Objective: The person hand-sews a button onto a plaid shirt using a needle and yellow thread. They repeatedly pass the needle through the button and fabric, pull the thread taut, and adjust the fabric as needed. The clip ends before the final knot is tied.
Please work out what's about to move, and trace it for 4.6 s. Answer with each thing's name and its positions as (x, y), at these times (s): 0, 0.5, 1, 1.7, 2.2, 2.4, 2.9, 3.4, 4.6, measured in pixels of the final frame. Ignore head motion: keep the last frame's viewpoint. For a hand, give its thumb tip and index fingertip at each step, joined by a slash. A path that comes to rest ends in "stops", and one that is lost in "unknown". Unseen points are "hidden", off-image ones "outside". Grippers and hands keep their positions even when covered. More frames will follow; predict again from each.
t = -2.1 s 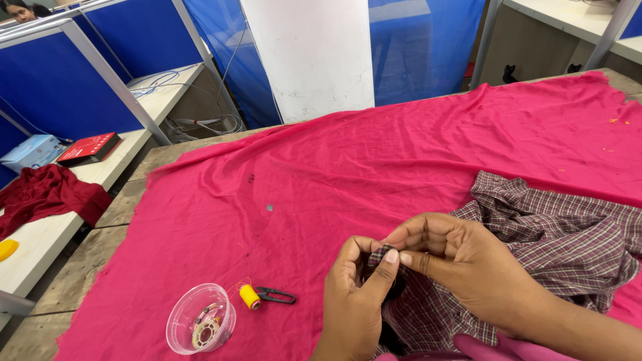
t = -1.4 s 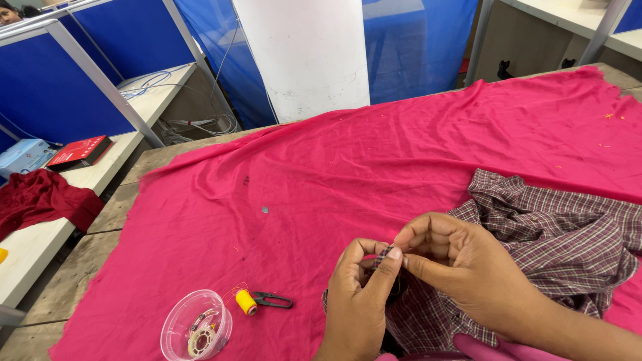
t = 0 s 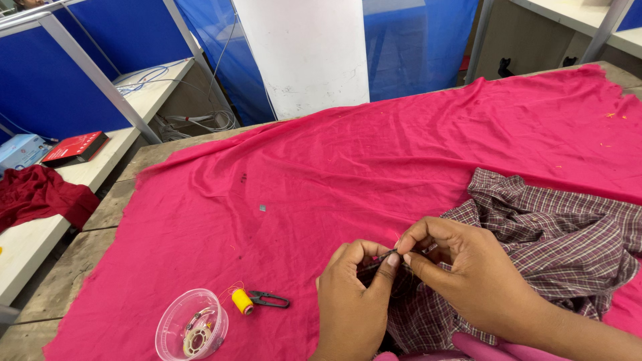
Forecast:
maroon plaid shirt: (512, 261) (511, 261) (510, 260) (513, 265) (504, 269) (502, 270) (510, 271) (513, 270) (522, 288)
sewing needle with yellow thread: (396, 245) (388, 252) (385, 252) (390, 245) (389, 271) (385, 270) (383, 265) (374, 260) hidden
left hand: (392, 259)/(387, 257) (388, 255)/(381, 258) (385, 254)/(378, 257) (396, 267)/(382, 272) (380, 268)/(392, 274) (379, 274)/(394, 276) (379, 261)/(385, 263) (365, 255)/(375, 263) (396, 266)/(385, 266)
right hand: (406, 258)/(400, 252) (400, 257)/(393, 247) (400, 260)/(388, 252) (415, 263)/(408, 262) (412, 277)/(401, 270) (409, 289)/(390, 278) (399, 276)/(382, 264) (408, 288)/(384, 273) (428, 308)/(402, 294)

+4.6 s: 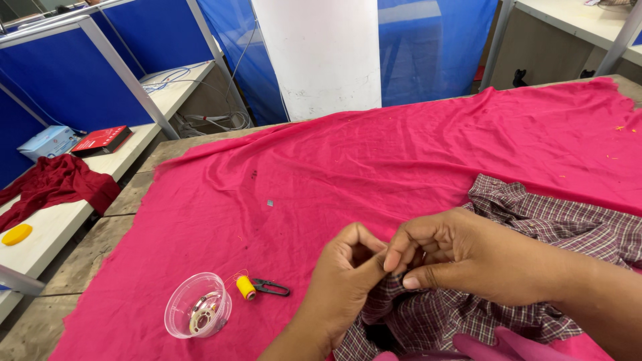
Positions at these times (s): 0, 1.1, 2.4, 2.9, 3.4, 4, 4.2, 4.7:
maroon plaid shirt: (502, 271) (415, 269) (397, 268) (400, 270) (404, 271) (409, 270) stops
small dark button: hidden hidden (349, 178) (349, 179) (354, 187) (356, 186) (360, 180) (362, 185)
left hand: (388, 249)/(379, 249) (350, 213)/(355, 200) (339, 211)/(344, 199) (343, 214)/(348, 202) (348, 224)/(354, 204) (354, 213)/(354, 202) (351, 216)/(356, 196) (351, 208)/(355, 198)
right hand: (413, 284)/(391, 272) (359, 173)/(351, 172) (361, 178)/(351, 182) (359, 175)/(352, 181) (361, 182)/(345, 187) (364, 191)/(351, 191) (376, 186)/(366, 186) (370, 191)/(365, 186)

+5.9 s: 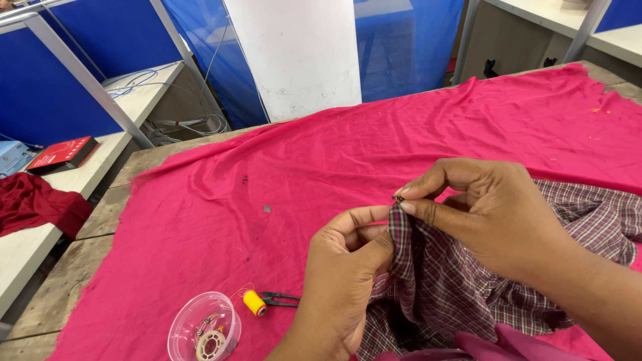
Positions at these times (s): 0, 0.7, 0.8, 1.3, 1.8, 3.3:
maroon plaid shirt: (480, 276) (487, 267) (487, 266) (490, 268) (492, 271) (494, 275)
sewing needle with yellow thread: hidden (388, 207) hidden hidden hidden (410, 253)
small dark button: (398, 200) (396, 206) (396, 205) (404, 221) (406, 228) (401, 232)
left hand: (393, 237)/(391, 213) (392, 225)/(381, 197) (389, 225)/(376, 194) (387, 232)/(378, 202) (395, 231)/(390, 216) (400, 237)/(393, 228)
right hand: (413, 208)/(408, 202) (414, 217)/(408, 210) (413, 211)/(405, 207) (414, 215)/(403, 227) (415, 225)/(412, 234) (409, 232)/(409, 234)

